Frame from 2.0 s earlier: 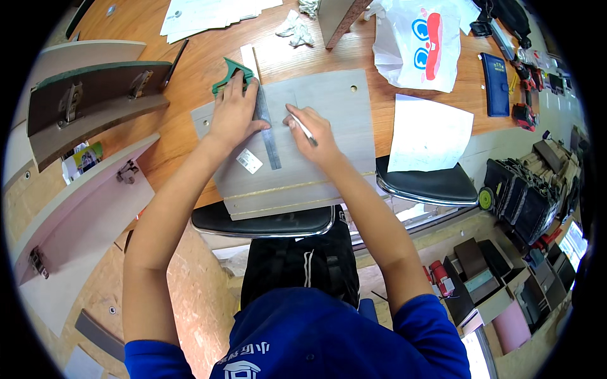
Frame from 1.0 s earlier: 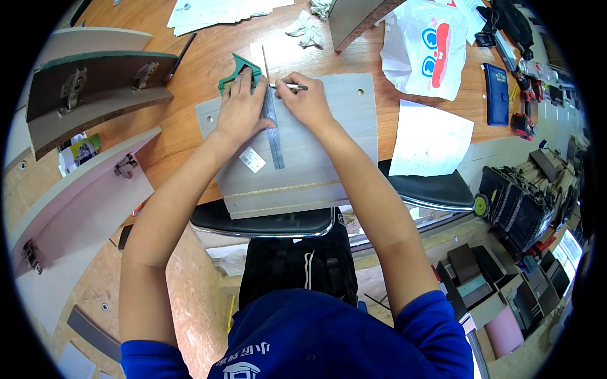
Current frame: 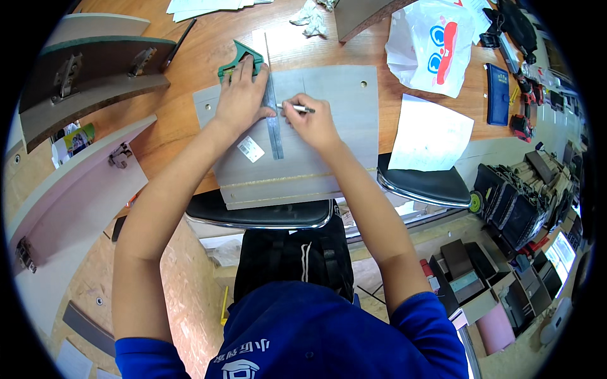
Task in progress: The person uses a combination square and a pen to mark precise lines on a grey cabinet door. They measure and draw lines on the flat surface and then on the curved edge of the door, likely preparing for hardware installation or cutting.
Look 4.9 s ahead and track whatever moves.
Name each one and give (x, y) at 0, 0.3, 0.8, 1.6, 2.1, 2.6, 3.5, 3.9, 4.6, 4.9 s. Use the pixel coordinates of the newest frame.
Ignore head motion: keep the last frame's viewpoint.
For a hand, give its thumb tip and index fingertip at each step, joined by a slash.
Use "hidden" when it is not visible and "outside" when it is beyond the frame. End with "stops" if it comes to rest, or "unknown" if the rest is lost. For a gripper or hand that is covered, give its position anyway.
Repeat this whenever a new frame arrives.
white and black pen: (297, 108) (302, 150) (298, 121) (296, 88) (305, 161) (298, 92) (303, 172) (304, 157) (298, 103) (304, 166)
right hand: (284, 109)/(288, 110) (290, 145)/(294, 146) (287, 120)/(290, 123) (283, 85)/(283, 88) (293, 155)/(297, 156) (285, 92)/(287, 96) (293, 166)/(297, 168) (292, 151)/(296, 155) (284, 100)/(288, 104) (292, 159)/(297, 162)

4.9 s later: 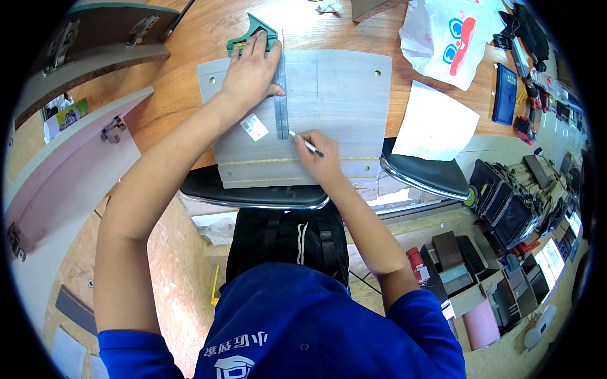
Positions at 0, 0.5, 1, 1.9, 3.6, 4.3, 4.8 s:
white and black pen: (307, 144) (307, 149) (306, 154) (303, 157) (299, 156) stops
left hand: (279, 88)/(276, 42) (279, 88)/(276, 42) (278, 88)/(276, 42) (278, 88)/(276, 41) (278, 87)/(276, 40) (278, 97)/(283, 42) (277, 106)/(281, 43)
right hand: (295, 137)/(300, 140) (296, 144)/(300, 146) (295, 148)/(300, 150) (293, 155)/(298, 153) (290, 152)/(293, 150) stops

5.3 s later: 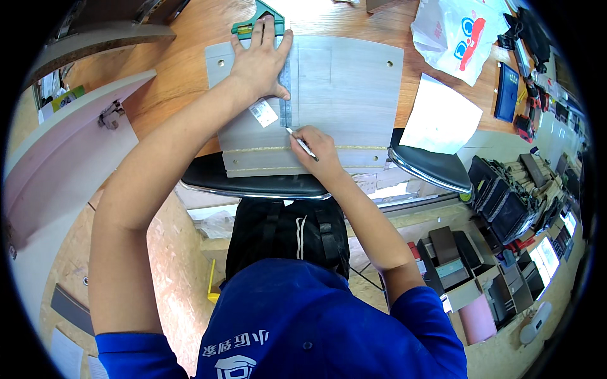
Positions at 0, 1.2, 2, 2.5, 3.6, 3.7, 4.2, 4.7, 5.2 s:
green combination square with steel ruler: (286, 63) (273, 58) (257, 51) (225, 63) (240, 131) (240, 131) (241, 131) (239, 127) (223, 126)
white and black pen: (303, 145) (357, 121) (343, 102) (356, 105) (310, 146) (301, 154) (299, 155) (296, 150) (299, 137)
left hand: (282, 92)/(290, 29) (270, 97)/(275, 33) (265, 71)/(256, 34) (228, 44)/(205, 39) (228, 140)/(215, 131) (227, 140)/(216, 131) (219, 142)/(208, 140) (214, 134)/(212, 141) (209, 132)/(209, 127)
right hand: (293, 140)/(297, 139) (340, 115)/(338, 104) (335, 103)/(336, 88) (346, 103)/(345, 92) (303, 153)/(298, 139) (300, 158)/(291, 145) (299, 162)/(289, 150) (296, 156)/(286, 144) (282, 147)/(283, 129)

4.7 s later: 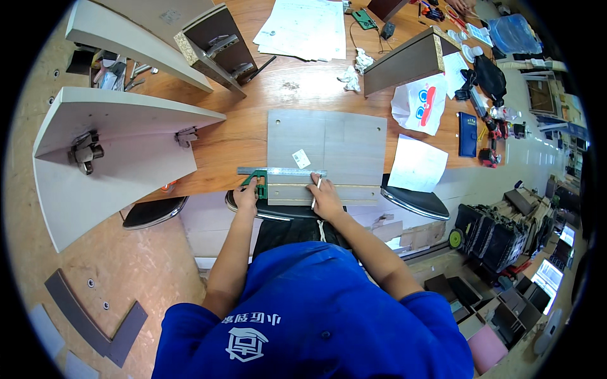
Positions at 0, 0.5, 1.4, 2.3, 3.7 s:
green combination square with steel ruler: (275, 172) (270, 166) (249, 214) (264, 292) (177, 314)
white and black pen: (316, 191) (322, 177) (311, 215) (333, 284) (197, 314)
left hand: (254, 176)/(251, 182) (258, 170)/(258, 167) (232, 222)/(242, 218) (257, 310)/(269, 303) (177, 321)/(180, 312)
right hand: (316, 196)/(309, 187) (311, 184)/(313, 172) (293, 226)/(305, 218) (313, 292)/(325, 283) (193, 319)/(197, 312)

